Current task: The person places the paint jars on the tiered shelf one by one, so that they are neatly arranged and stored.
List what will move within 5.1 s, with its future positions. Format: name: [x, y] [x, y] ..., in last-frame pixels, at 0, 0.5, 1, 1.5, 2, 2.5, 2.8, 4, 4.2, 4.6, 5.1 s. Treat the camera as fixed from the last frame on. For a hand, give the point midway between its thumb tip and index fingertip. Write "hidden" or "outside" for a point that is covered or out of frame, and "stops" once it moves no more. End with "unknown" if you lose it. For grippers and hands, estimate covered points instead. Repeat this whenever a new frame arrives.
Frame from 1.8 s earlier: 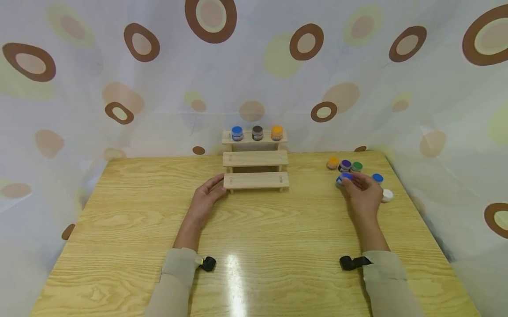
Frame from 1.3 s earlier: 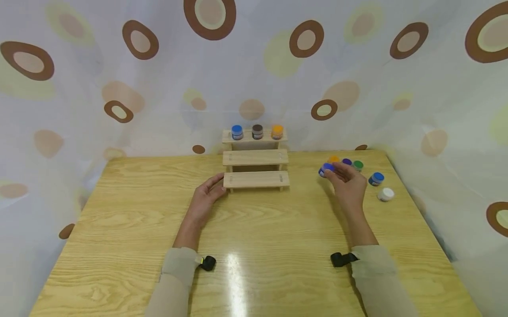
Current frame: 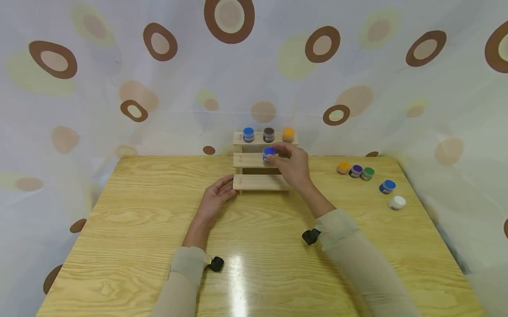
indigo-lidded paint jar: [269, 155] [261, 155] [252, 159] [249, 157] stops
right hand: [274, 151] [267, 151] [258, 155] [254, 153] [260, 155] [274, 158] [281, 164] [328, 169] [339, 169] [350, 168] [348, 165]

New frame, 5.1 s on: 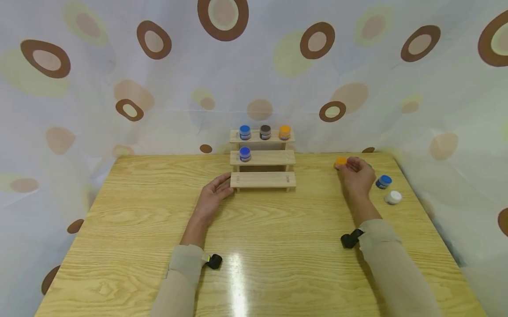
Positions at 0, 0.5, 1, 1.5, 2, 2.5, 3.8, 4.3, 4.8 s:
orange-lidded paint jar: [340, 163] [338, 163] [323, 159] [304, 149] [283, 152] [272, 153] [266, 154] stops
right hand: [345, 161] [340, 160] [326, 156] [308, 148] [288, 150] [277, 150] [271, 152] [290, 155] [320, 163]

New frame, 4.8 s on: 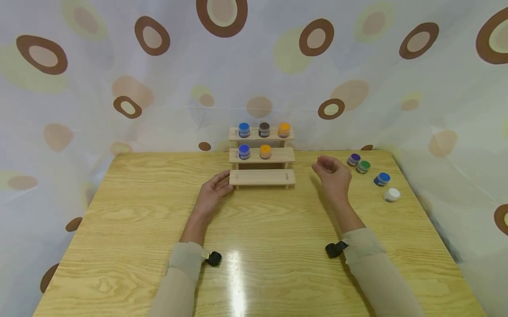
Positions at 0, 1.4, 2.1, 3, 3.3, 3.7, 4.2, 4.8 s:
green-lidded paint jar: [363, 166] [363, 166] [363, 166] [321, 165] [314, 162] [307, 156] [291, 151] [284, 152]
right hand: [319, 160] [366, 168] [363, 163] [325, 162] [318, 160] [311, 154] [296, 149] [288, 150]

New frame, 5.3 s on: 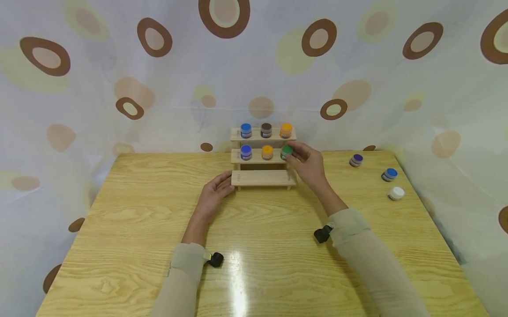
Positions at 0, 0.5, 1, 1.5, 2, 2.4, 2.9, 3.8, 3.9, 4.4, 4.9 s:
right hand: [292, 150] [306, 154] [326, 159] [343, 163] [358, 161] [362, 160] [360, 157] [359, 157] stops

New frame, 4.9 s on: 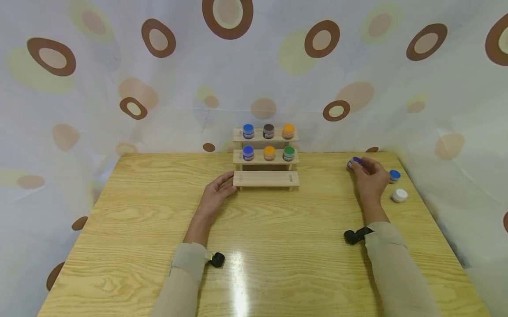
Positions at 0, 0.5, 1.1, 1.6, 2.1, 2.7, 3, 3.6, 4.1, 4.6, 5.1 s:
dark purple-lidded paint jar: [354, 163] [348, 158] [331, 156] [313, 157] [295, 161] [272, 168] [262, 173] [251, 176] stops
right hand: [359, 159] [353, 155] [337, 153] [319, 155] [302, 159] [279, 166] [269, 171] [257, 173] [255, 173] [256, 172] [269, 173]

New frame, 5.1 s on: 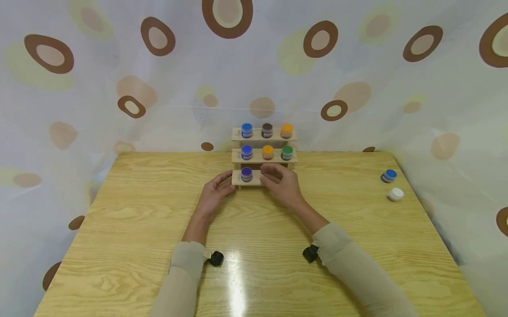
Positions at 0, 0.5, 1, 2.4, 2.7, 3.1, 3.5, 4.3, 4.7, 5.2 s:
white-lidded paint jar: [395, 194] [395, 194] [395, 194] [395, 194] [395, 194] [395, 194] [395, 194] [392, 190] [378, 182] [352, 175]
right hand: [267, 172] [277, 175] [305, 172] [370, 188] [382, 193] [400, 196] [406, 191] [393, 186] [380, 179] [356, 172]

